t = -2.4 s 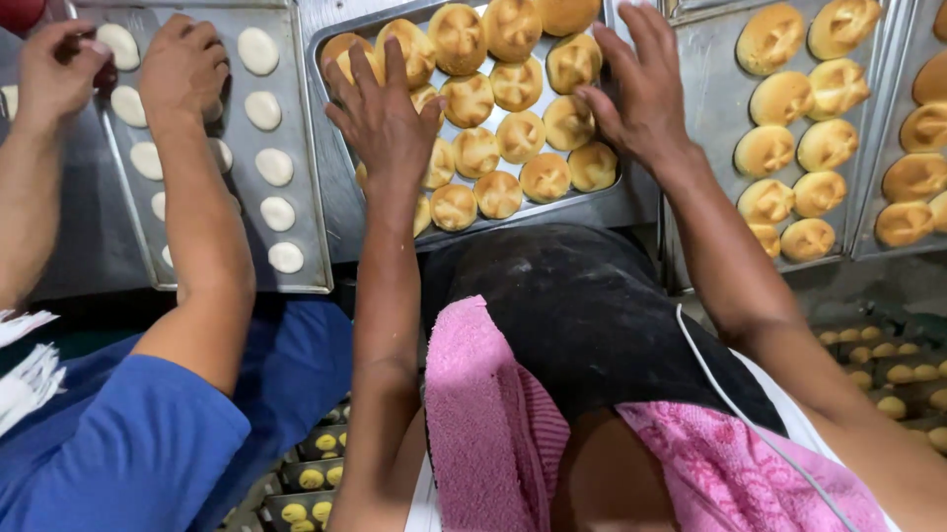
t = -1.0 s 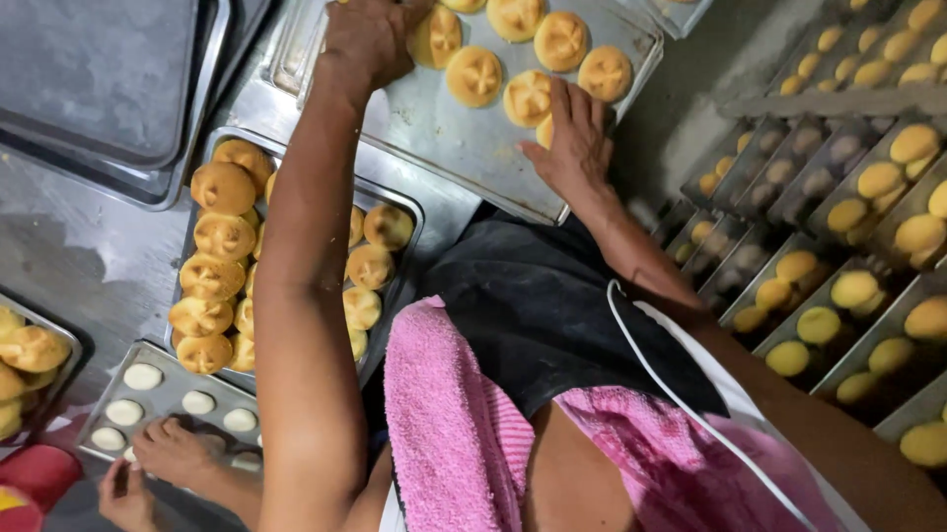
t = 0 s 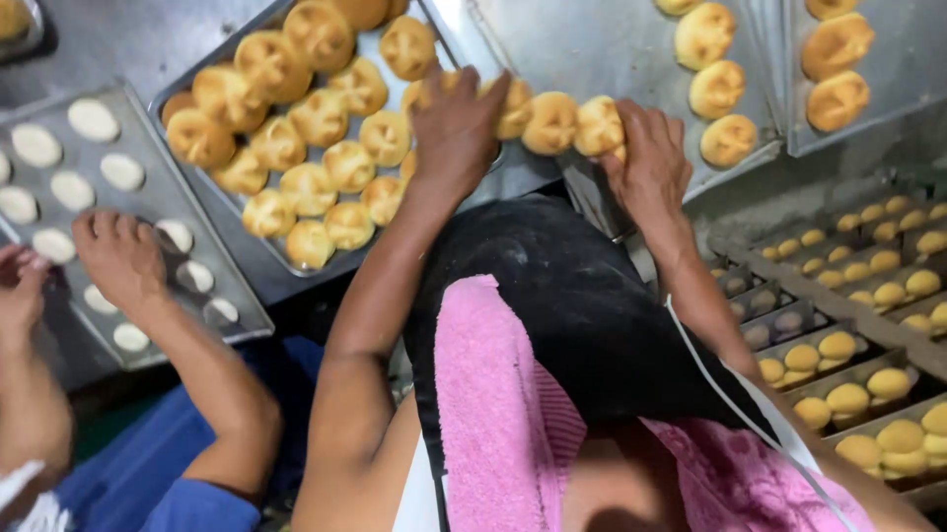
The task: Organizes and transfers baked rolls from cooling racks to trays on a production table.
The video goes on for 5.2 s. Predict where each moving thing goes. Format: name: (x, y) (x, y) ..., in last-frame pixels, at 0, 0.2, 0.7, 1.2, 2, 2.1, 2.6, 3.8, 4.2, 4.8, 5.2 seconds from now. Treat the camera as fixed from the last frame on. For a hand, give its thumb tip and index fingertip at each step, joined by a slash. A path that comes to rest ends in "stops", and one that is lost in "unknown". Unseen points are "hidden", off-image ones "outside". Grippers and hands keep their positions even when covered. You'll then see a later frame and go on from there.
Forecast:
row of golden rolls: (525, 115) (412, 146) (310, 120) (313, 120) (314, 113) (325, 117) stops
row of golden rolls: (704, 35) (704, 35) (704, 35) (704, 35) (704, 35) (704, 35) (704, 35) (704, 35) (709, 42) (699, 40) (651, 36)
left hand: (488, 122)/(510, 70) (391, 190)/(365, 129) (283, 174)/(229, 122) (284, 195)/(212, 152) (322, 137)/(261, 103) (274, 102)/(228, 69) (278, 69)/(231, 15) (588, 52)/outside outside outside (606, 23)/(614, 12)
right hand: (610, 154)/(624, 103) (504, 132)/(486, 81) (372, 91)/(322, 59) (408, 111)/(372, 58) (328, 114)/(309, 59) (305, 62)/outside (296, 42)/outside (722, 160)/(780, 140) (707, 150)/(787, 113) (718, 111)/(767, 67) (705, 114)/(738, 68)

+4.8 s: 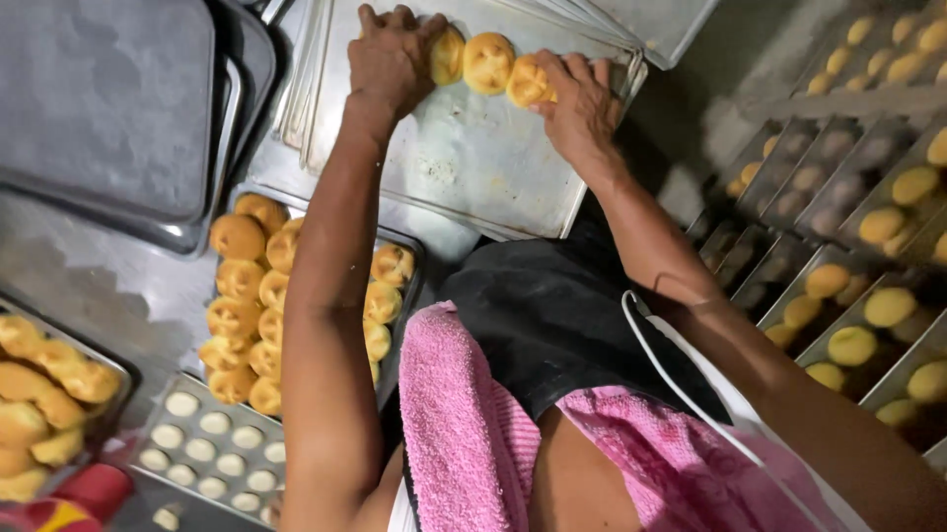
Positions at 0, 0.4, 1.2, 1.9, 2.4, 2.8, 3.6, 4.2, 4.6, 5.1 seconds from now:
row of golden rolls: (487, 62) (438, 101) (346, 356) (334, 353) (319, 342) (314, 339) (316, 339) (316, 339) (316, 339) hidden
left hand: (430, 61)/(444, 27) (389, 132)/(390, 118) (348, 427)/(298, 416) (335, 425)/(284, 413) (321, 413)/(276, 400) (306, 403)/(261, 398) (311, 421)/(255, 440) (345, 323)/(303, 308) (437, 292)/(412, 273) (752, 220)/(769, 187)
right hand: (534, 110)/(536, 56) (505, 140)/(490, 100) (350, 339)/(320, 348) (338, 335)/(303, 348) (328, 325)/(291, 337) (320, 319)/(280, 337) (343, 316)/(297, 307) (477, 290)/(470, 260) (581, 270)/(591, 235) (829, 257)/(877, 225)

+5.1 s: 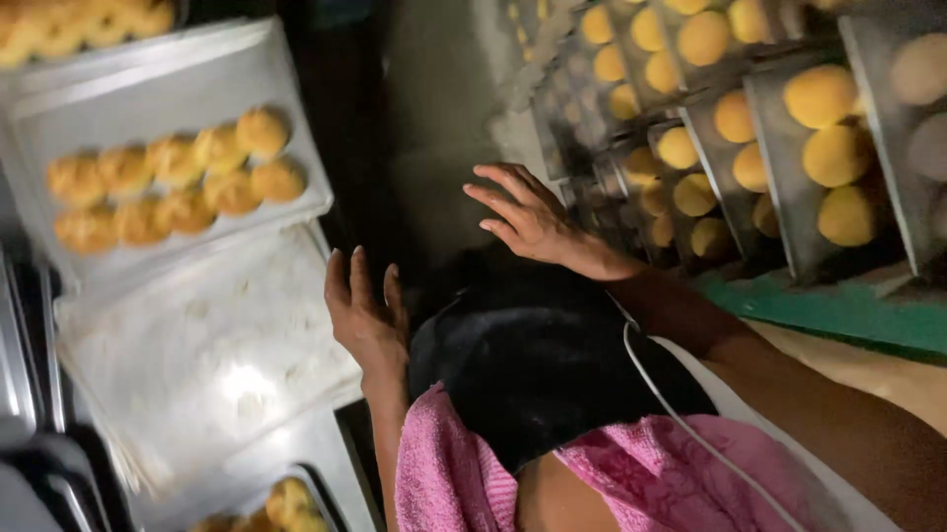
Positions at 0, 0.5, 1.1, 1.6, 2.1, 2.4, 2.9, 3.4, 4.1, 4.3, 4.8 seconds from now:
metal baking sheet: hidden hidden hidden hidden hidden hidden hidden hidden (280, 300) (288, 331) (252, 349)
row of golden rolls: hidden hidden hidden hidden hidden hidden hidden hidden (319, 357) (304, 389) (243, 410)
row of golden rolls: hidden hidden hidden hidden hidden hidden hidden hidden (281, 306) (282, 338) (228, 360)
row of golden rolls: hidden hidden hidden hidden hidden hidden hidden hidden (258, 238) (271, 279) (225, 300)
left hand: (385, 270)/(354, 252) (519, 43)/outside outside unknown
right hand: (486, 224)/(470, 188) (609, 126)/(624, 86) outside outside outside outside outside outside (422, 142)/(396, 183) (398, 218)/(395, 240) (359, 289)/(359, 264)

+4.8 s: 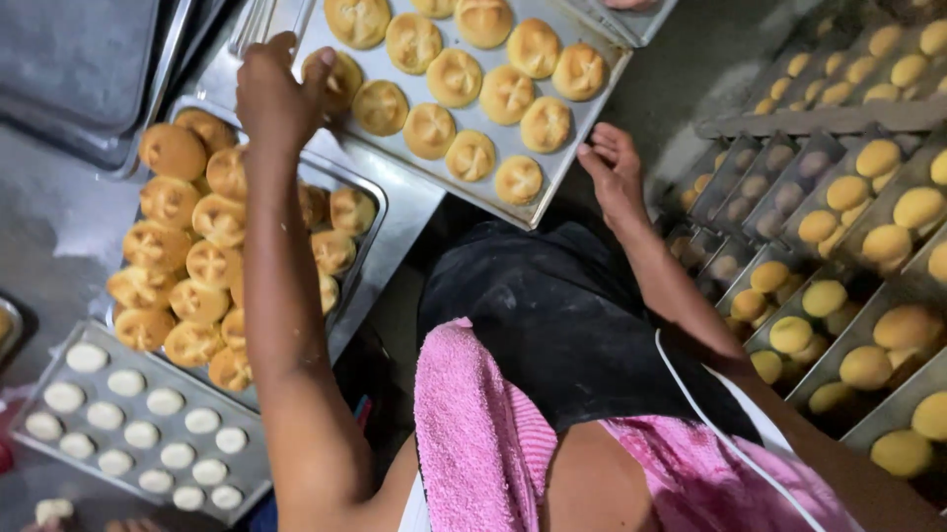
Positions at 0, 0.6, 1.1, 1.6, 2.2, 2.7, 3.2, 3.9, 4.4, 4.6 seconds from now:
metal baking sheet: (451, 86) (453, 108) (438, 137) stops
row of golden rolls: (429, 130) (416, 141) (405, 152) (415, 146) (413, 138) (282, 306) (265, 316) (264, 314) (268, 315) (274, 310)
row of golden rolls: (454, 77) (392, 119) stops
left hand: (329, 66)/(290, 61) (443, 209)/(426, 186) (325, 189)/(312, 153) unknown
right hand: (585, 146)/(596, 126) (542, 133)/(553, 99) (499, 194)/(519, 162) (469, 205)/(498, 160) (453, 188)/(470, 147) (358, 276)/(304, 245) (322, 276)/(265, 266) (308, 282)/(253, 255) (303, 264)/(261, 250) (308, 256)/(270, 246)

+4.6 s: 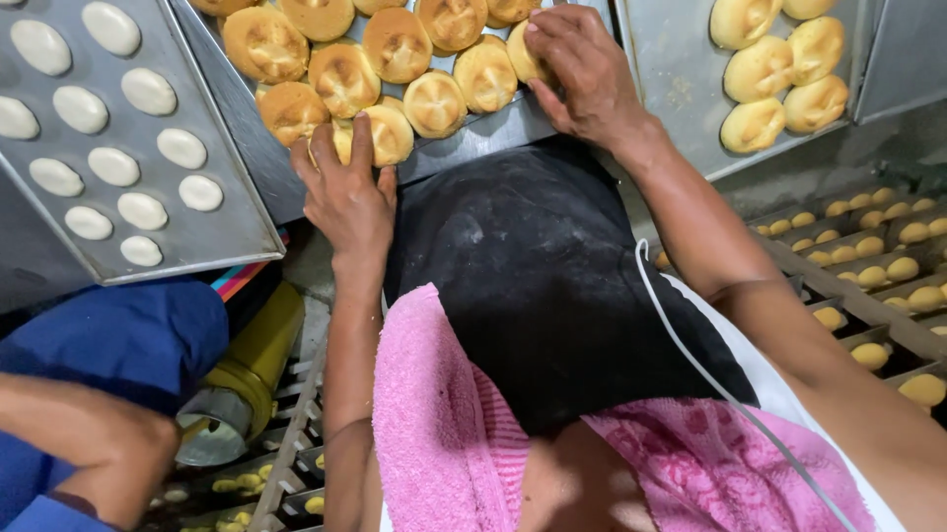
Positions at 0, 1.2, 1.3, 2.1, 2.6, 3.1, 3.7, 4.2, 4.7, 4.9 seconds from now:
row of golden rolls: (744, 19) (744, 19) (744, 19) (744, 19) (744, 19) (744, 19) (744, 19) (744, 19) (800, 7) (775, 12)
left hand: (387, 172)/(364, 116) (390, 169)/(358, 116) (387, 178)/(350, 119) (402, 160)/(369, 112) (415, 167)/(373, 107) (458, 54)/outside (521, 38)/outside outside outside outside
right hand: (533, 79)/(534, 35) (454, 132)/(429, 88) (462, 136)/(445, 77) (491, 104)/(486, 59) (492, 114)/(502, 45) (599, 94)/(662, 37) (628, 56)/outside outside (827, 37)/(854, 27) (755, 108)/(830, 79)

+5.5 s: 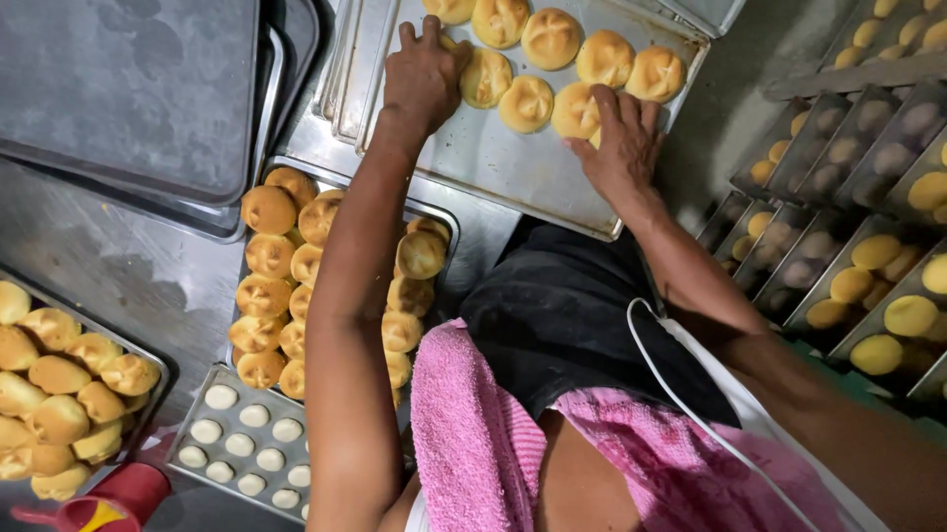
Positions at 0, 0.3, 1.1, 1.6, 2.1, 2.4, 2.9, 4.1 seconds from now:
row of golden rolls: (525, 103) (527, 101) (301, 274) (257, 294) (253, 289) (252, 286) (250, 296) (255, 298)
left hand: (452, 71)/(468, 49) (460, 82)/(482, 48) (303, 332)/(243, 310) (268, 355)/(207, 354) (270, 360)/(197, 365) (264, 350)/(206, 352) (262, 356)/(199, 370) (480, 34)/(474, 5)
right hand: (569, 148)/(593, 92) (559, 141)/(584, 90) (353, 245)/(303, 214) (266, 281)/(202, 274) unknown

